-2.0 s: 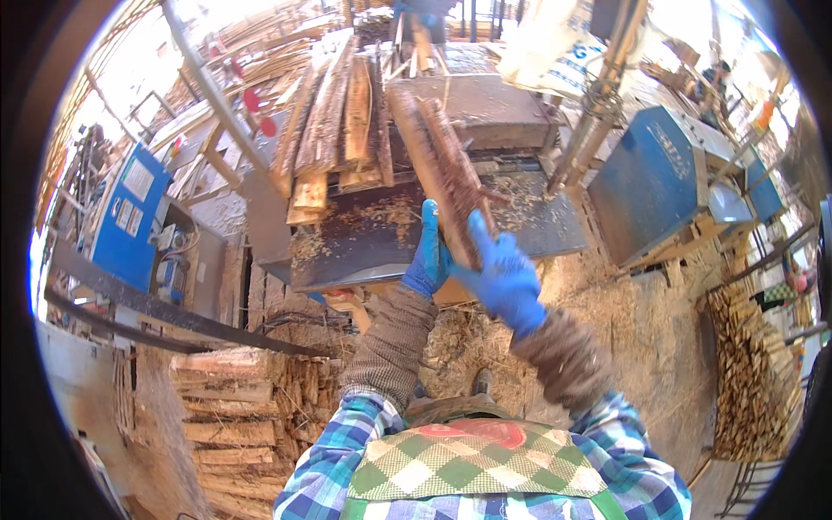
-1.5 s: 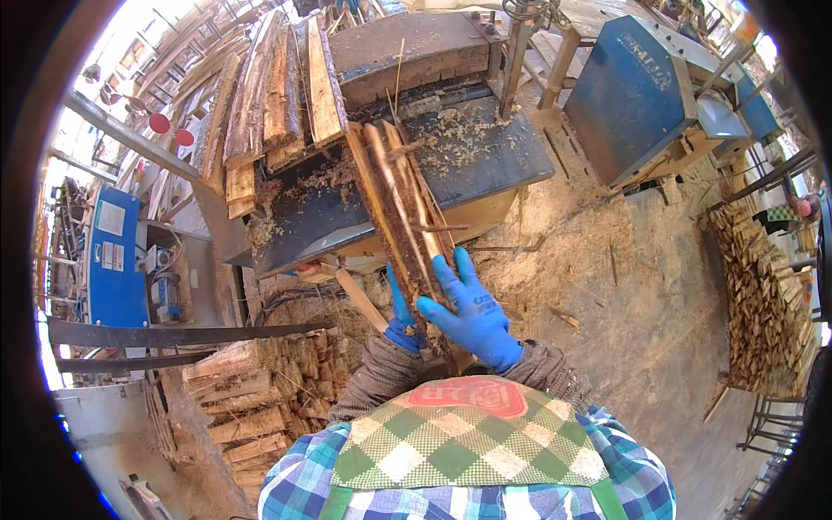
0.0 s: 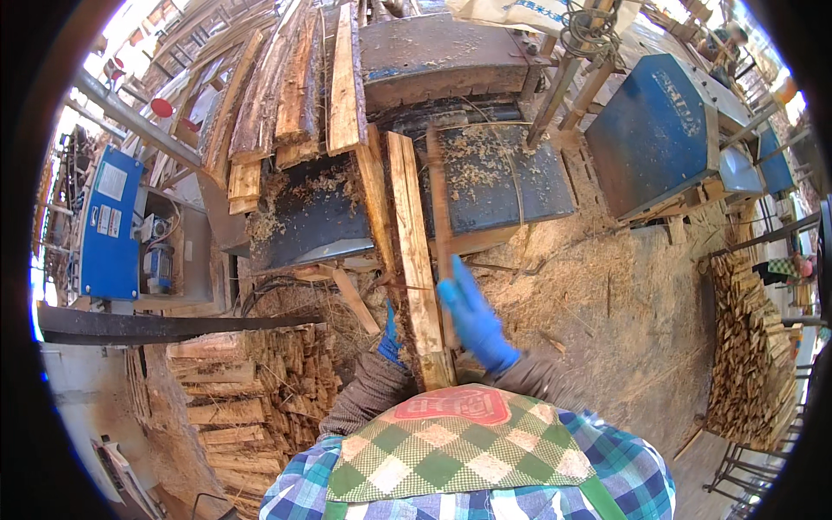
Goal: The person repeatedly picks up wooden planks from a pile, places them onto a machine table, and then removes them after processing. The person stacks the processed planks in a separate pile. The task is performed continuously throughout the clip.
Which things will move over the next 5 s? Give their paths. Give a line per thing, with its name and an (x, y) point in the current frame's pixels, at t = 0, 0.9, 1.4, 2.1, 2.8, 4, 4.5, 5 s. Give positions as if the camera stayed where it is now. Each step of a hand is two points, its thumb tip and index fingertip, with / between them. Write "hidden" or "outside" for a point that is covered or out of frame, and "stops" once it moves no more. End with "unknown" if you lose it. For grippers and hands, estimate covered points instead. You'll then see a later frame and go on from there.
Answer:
narrow pale wooden plank: (441, 221) (502, 175) (486, 142) hidden hidden hidden hidden hidden
pale wooden plank: (413, 240) (432, 231) (429, 238) (467, 221) (470, 166) hidden hidden hidden
tapered bark-edged plank: (408, 279) (420, 264) (412, 255) (419, 274) (418, 260) (481, 230) (477, 188) (465, 123)
wide golden wooden plank: (378, 221) (394, 228) (387, 227) (387, 246) (384, 225) (372, 254) (371, 259) (379, 248)
left hand: (406, 283)/(441, 268) (396, 264)/(443, 254) (396, 273)/(440, 270) (377, 280)/(432, 269) (378, 260)/(431, 254) (372, 274)/(386, 268) (375, 290)/(386, 285) (387, 270)/(401, 267)
right hand: (441, 287)/(455, 258) (520, 202)/(521, 188) (514, 143)/(521, 146) (489, 282)/(498, 258) (497, 202)/(498, 184) (505, 296)/(518, 270) (508, 234)/(515, 215) (510, 162)/(519, 151)

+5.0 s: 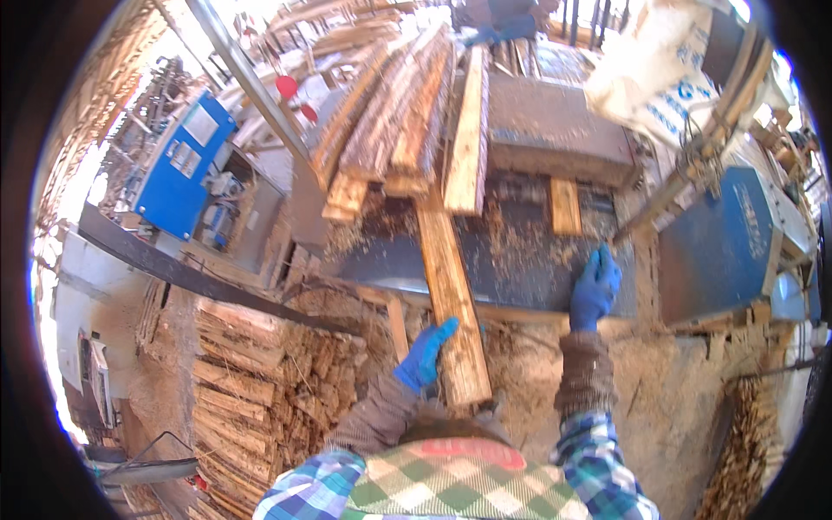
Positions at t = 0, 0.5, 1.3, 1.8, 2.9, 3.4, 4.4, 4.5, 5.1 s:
wide golden wooden plank: (451, 296) (498, 311) (512, 288) (520, 222) hidden hidden hidden hidden hidden
pale plank with dark bark edges: (468, 130) (468, 130) (468, 130) (468, 130) (574, 337) (570, 267) hidden hidden hidden
broad wooden slab: hidden hidden (431, 115) (431, 115) (431, 115) (431, 115) (443, 103) (470, 125) (500, 330)
broad knotted wooden plank: hidden hidden hidden hidden hidden hidden (437, 121) (454, 144) (460, 305)
left hand: (453, 320)/(465, 321) (498, 346)/(508, 345) (489, 404)/(488, 340) (505, 275)/(499, 237) (484, 306)/(487, 286) (453, 265)/(441, 243) (468, 265)/(454, 242) (458, 234)/(473, 219) (452, 344)/(483, 346)
right hand: (595, 255)/(604, 246) (519, 391)/(532, 367) (516, 366)/(532, 346) (531, 250)/(547, 230) (559, 389)/(576, 367) (574, 312)/(584, 299) (451, 139)/(490, 149) (480, 191)/(518, 183) (511, 414)/(527, 396)

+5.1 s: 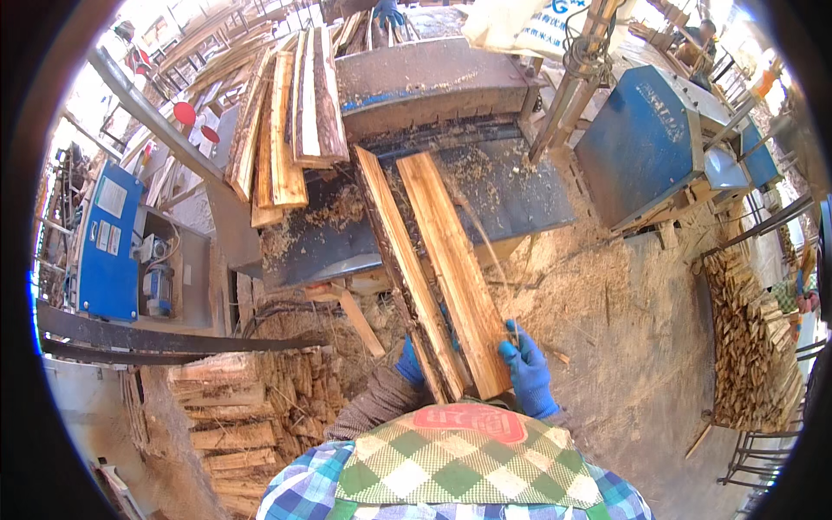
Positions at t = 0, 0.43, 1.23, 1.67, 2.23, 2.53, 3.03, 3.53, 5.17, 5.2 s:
broad wooden slab: (454, 273) (440, 249) (412, 193) (399, 145) hidden hidden hidden hidden hidden hidden
broad knotted wooden plank: (408, 266) (393, 286) (362, 274) (359, 289) (443, 254) (451, 228) (443, 187) (425, 133) hidden hidden
orange plank with dark bark: (394, 279) hidden hidden (396, 355) (380, 271) (384, 266) (382, 261) (384, 272) (449, 128) (449, 128)
thin wood sliver: (486, 247) (428, 225) (375, 209) (390, 235) hidden hidden hidden hidden hidden hidden
long pale bark-backed plank: (329, 94) (329, 94) (329, 94) (329, 94) (329, 94) (329, 94) (329, 94) (329, 94) (329, 94) (341, 80)
left hand: (415, 307)/(445, 298) (355, 297)/(406, 284) (336, 287)/(385, 272) (336, 285)/(383, 270) (380, 270)/(364, 265) (381, 273)/(358, 261) (382, 279)/(357, 266) (382, 275)/(359, 262) (411, 305)/(398, 284) (401, 319)/(390, 300)
right hand: (499, 350)/(506, 328) (481, 315)/(486, 292) (445, 221)/(447, 197) (426, 294)/(429, 269) (476, 323)/(487, 294) (489, 292)/(495, 267) (473, 203)/(479, 186) (450, 220)/(455, 203) (367, 175)/(363, 171) (363, 148)/(361, 144)

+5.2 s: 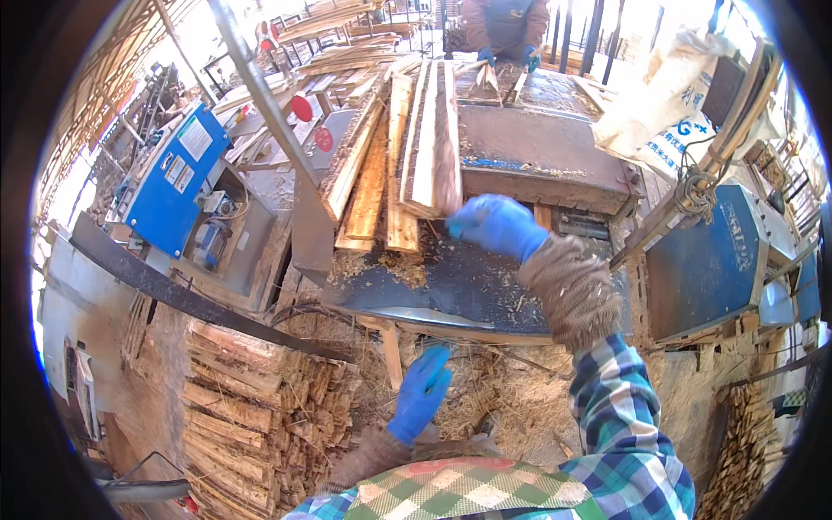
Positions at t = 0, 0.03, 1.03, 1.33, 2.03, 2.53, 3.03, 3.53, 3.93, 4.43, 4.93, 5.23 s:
long pale bark-backed plank: (447, 140) (451, 131) (471, 315) (513, 362) (523, 322) (523, 251) hidden hidden hidden hidden hidden hidden
long pale bark-edged plank: (425, 138) (425, 138) (438, 314) (472, 356) (471, 337) (471, 332) (475, 343) (536, 355) (538, 312) (540, 237) hidden hidden
thin brown wood slat: hidden hidden hidden (459, 312) (457, 288) (459, 286) (462, 326) (482, 324) (486, 317) (489, 319) (492, 270) (473, 135)
narrow golden bark-edged plank: (400, 166) (400, 166) (427, 338) (453, 333) (453, 315) (454, 303) (452, 325) (466, 345) (475, 341) (475, 340) (424, 367) (430, 355)
left hand: (453, 371)/(447, 347) (439, 380)/(434, 358) (435, 369)/(453, 355) (442, 387)/(466, 380) (445, 371)/(466, 365) (444, 374)/(470, 371) (458, 372)/(474, 364) (477, 362)/(452, 337) (469, 362)/(461, 346) (468, 369)/(472, 355) (422, 377)/(447, 373) (430, 360)/(454, 362)
right hand: (453, 238)/(450, 231) (457, 210)/(455, 204) (466, 443)/(471, 424) (497, 453)/(524, 431) (515, 399)/(532, 380) (534, 266)/(550, 258) (454, 434)/(491, 393) (539, 413)/(560, 388) (543, 355)/(561, 336) (561, 282)/(564, 277) (489, 322)/(487, 319) (522, 257)/(523, 228)

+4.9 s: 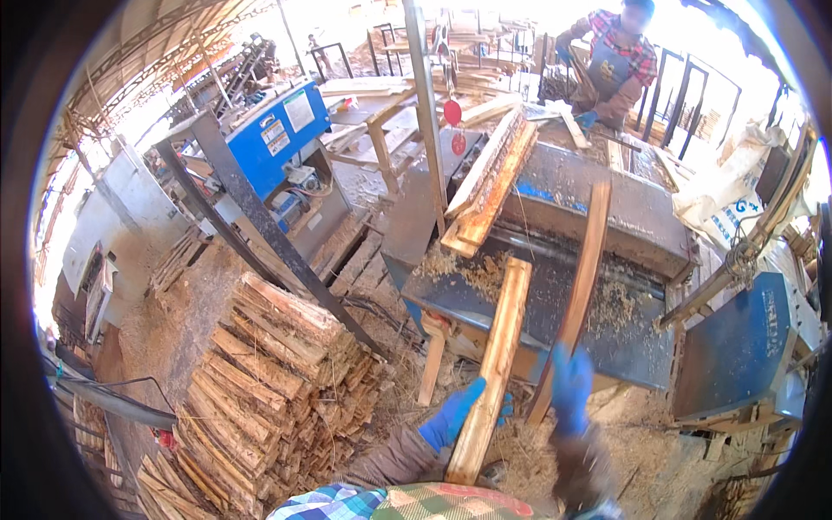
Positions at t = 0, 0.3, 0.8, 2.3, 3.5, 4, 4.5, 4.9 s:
thin brown wood slat: (576, 299) (589, 183) hidden hidden hidden hidden hidden hidden
narrow golden bark-edged plank: (494, 370) (499, 361) (605, 365) hidden hidden hidden hidden hidden
orange bark-edged plank: (498, 186) (498, 186) (498, 186) (513, 168) (539, 389) (603, 359) (604, 326) (615, 281)
narrow bark-edged plank: hidden hidden hidden hidden (508, 397) (544, 361) (547, 353) (549, 354)
grooved golden plank: hidden hidden hidden hidden (504, 365) (533, 349) (536, 345) (529, 350)
wide pale knotted plank: hidden hidden hidden hidden (496, 356) (523, 341) (523, 335) (510, 340)
left hand: (483, 382)/(502, 387) (495, 369)/(512, 378) (576, 446)/(569, 398) (420, 371)/(414, 356) (474, 374)/(511, 387) (506, 354)/(538, 367) (505, 350)/(539, 370) (490, 358)/(513, 362)
right hand: (558, 347)/(554, 345) (604, 292)/(609, 270) (581, 428)/(604, 410) (477, 187)/(512, 190) (529, 468)/(544, 451) (601, 408)/(602, 400) (614, 357)/(623, 348) (621, 329)/(629, 320)

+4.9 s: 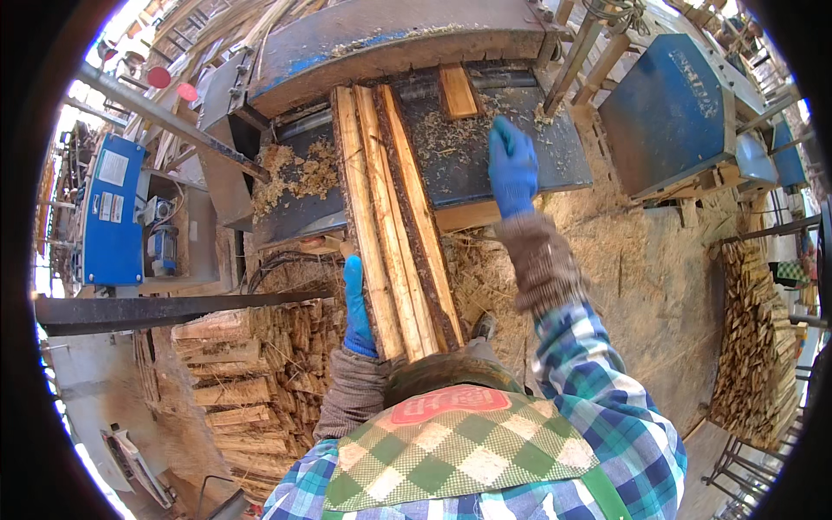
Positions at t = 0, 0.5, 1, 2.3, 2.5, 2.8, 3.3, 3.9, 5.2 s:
narrow bark-edged plank: (419, 214) (475, 207) (519, 176) hidden hidden hidden hidden hidden hidden
grooved golden plank: (393, 224) (402, 234) (412, 214) (541, 216) (515, 199) (504, 179) (490, 116) hidden hidden
wide pale knotted plank: (365, 227) (378, 231) (384, 216) (368, 245) (386, 229) (394, 212) (389, 214) (406, 208) (430, 71)
left hand: (351, 263)/(388, 244) (387, 269)/(417, 250) (403, 246)/(426, 233) (371, 285)/(398, 278) (392, 268)/(414, 264) (405, 250)/(421, 244) (403, 258)/(419, 255) (415, 247)/(407, 244) (407, 268)/(382, 246)
right hand: (495, 141)/(503, 125) (497, 291)/(512, 261) (544, 241)/(549, 220) (546, 298)/(561, 272) (539, 278)/(551, 252) (532, 242)/(540, 220) (526, 139)/(535, 126) (457, 247)/(468, 214) (478, 103)/(489, 92)

